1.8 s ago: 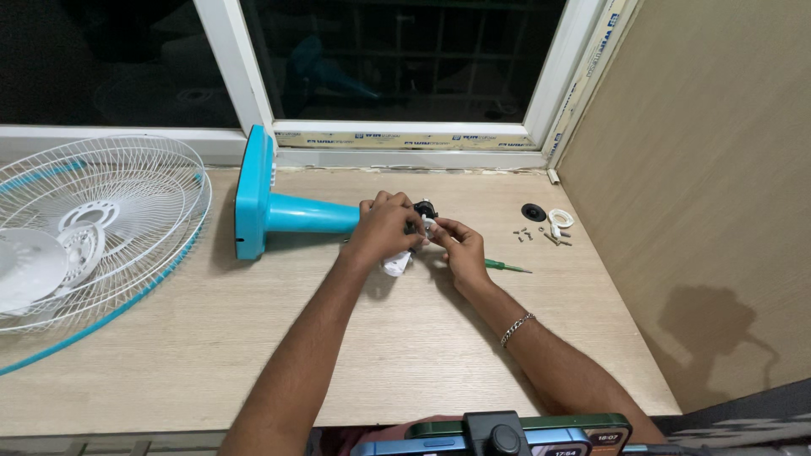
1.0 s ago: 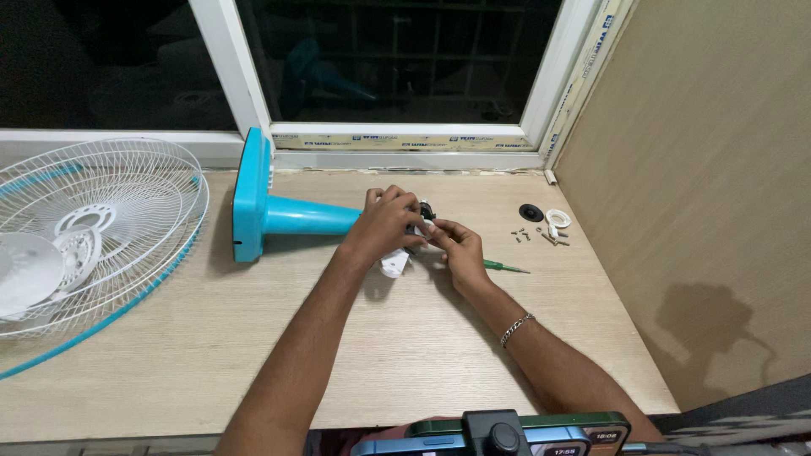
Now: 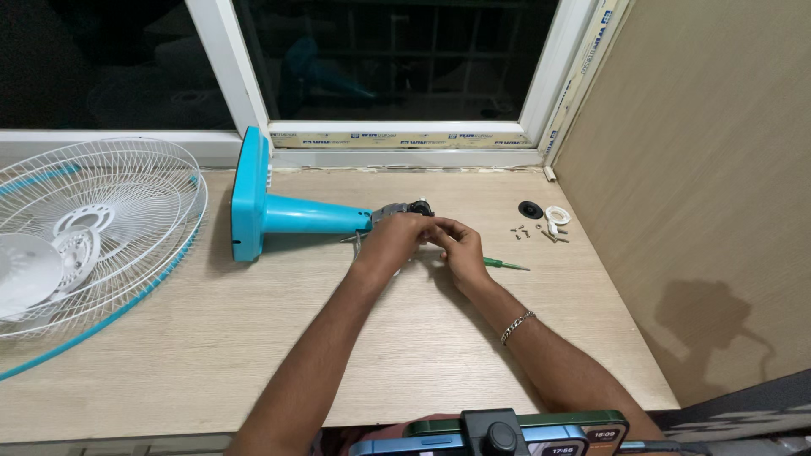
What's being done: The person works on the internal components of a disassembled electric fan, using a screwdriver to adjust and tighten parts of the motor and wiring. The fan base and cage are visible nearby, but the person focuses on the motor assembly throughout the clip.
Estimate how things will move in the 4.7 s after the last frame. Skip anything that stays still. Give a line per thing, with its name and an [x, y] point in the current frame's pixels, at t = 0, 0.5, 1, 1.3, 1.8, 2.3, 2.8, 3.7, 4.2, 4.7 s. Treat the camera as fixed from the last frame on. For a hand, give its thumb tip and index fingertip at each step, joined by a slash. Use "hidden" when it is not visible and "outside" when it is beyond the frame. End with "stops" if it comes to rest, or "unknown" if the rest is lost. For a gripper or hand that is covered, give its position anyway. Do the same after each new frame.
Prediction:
green screwdriver: [495, 263] [495, 263] [495, 263] [495, 263] [480, 260] [480, 234] [467, 216] [458, 227] [451, 232] [440, 236]
left hand: [422, 237]/[438, 223] [417, 248]/[432, 207] [418, 251]/[432, 213] [417, 246]/[430, 213] [417, 241]/[426, 211] [425, 245]/[432, 210] [420, 241]/[421, 209] [422, 250]/[423, 218] stops
right hand: [434, 229]/[429, 224] [435, 231]/[431, 223] [437, 225]/[435, 221] [435, 225]/[433, 224] [476, 265]/[480, 251] [483, 244]/[482, 236] [465, 218]/[464, 213] [445, 232]/[460, 221] [437, 237]/[453, 222] [441, 246]/[439, 232]

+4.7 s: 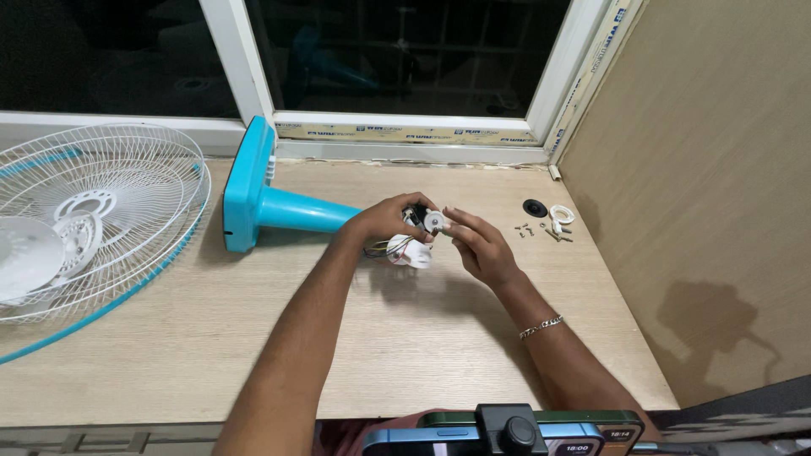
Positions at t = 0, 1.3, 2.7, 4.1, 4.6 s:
green screwdriver: [450, 228] [440, 229] [444, 221] [462, 215] [457, 219]
right hand: [449, 238]/[447, 224] [432, 246]/[428, 241] [451, 232]/[445, 217] [468, 219]/[469, 206] [466, 218]/[462, 199]

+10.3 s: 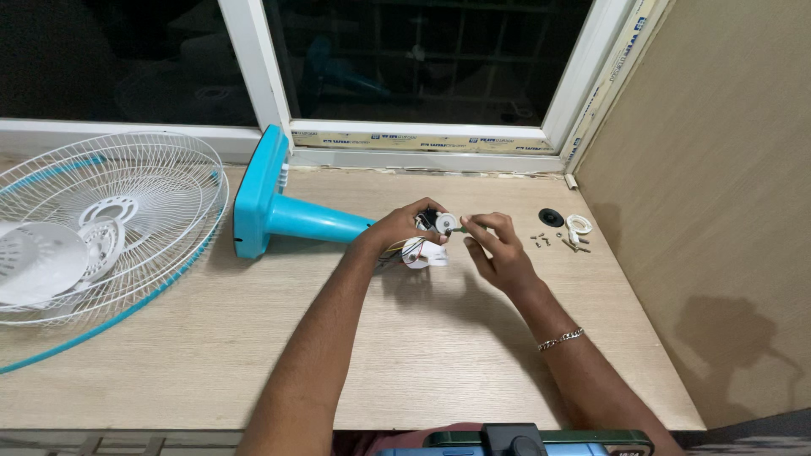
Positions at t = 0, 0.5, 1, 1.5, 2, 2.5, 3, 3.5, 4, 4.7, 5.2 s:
green screwdriver: [463, 231] [461, 232] [472, 232] [457, 234] [483, 244] [469, 253] [471, 254] [461, 252] [469, 255] [461, 247] [459, 247]
right hand: [464, 240]/[459, 224] [459, 239]/[459, 219] [464, 241]/[462, 237] [464, 247]/[456, 230] [472, 251]/[493, 245] [465, 259]/[477, 258] [475, 249]/[461, 262] [465, 258]/[470, 260] [465, 260]/[469, 257] [463, 256]/[468, 258] [462, 251]/[460, 251]

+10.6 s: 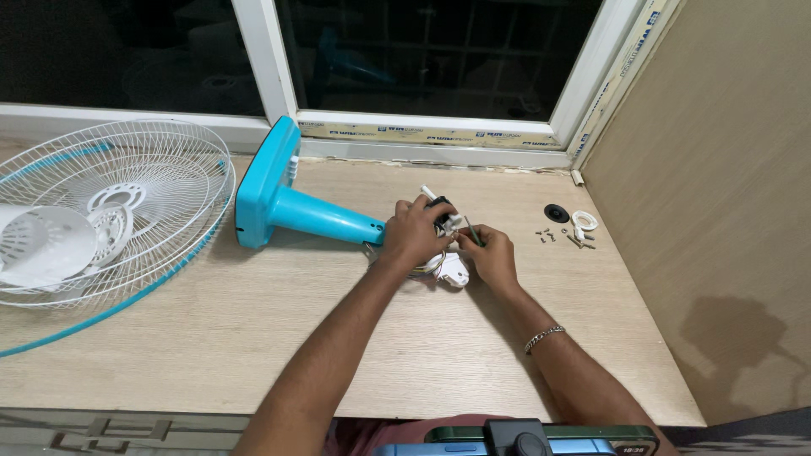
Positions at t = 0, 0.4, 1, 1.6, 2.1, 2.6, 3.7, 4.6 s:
green screwdriver: [475, 234] [473, 236] [461, 243] [469, 244] [460, 242] [476, 241] [488, 237] [476, 242]
left hand: [452, 242]/[451, 214] [452, 250]/[452, 215] [446, 251]/[451, 215] [446, 255]/[452, 214] [443, 256]/[452, 214] [445, 248]/[449, 212] stops

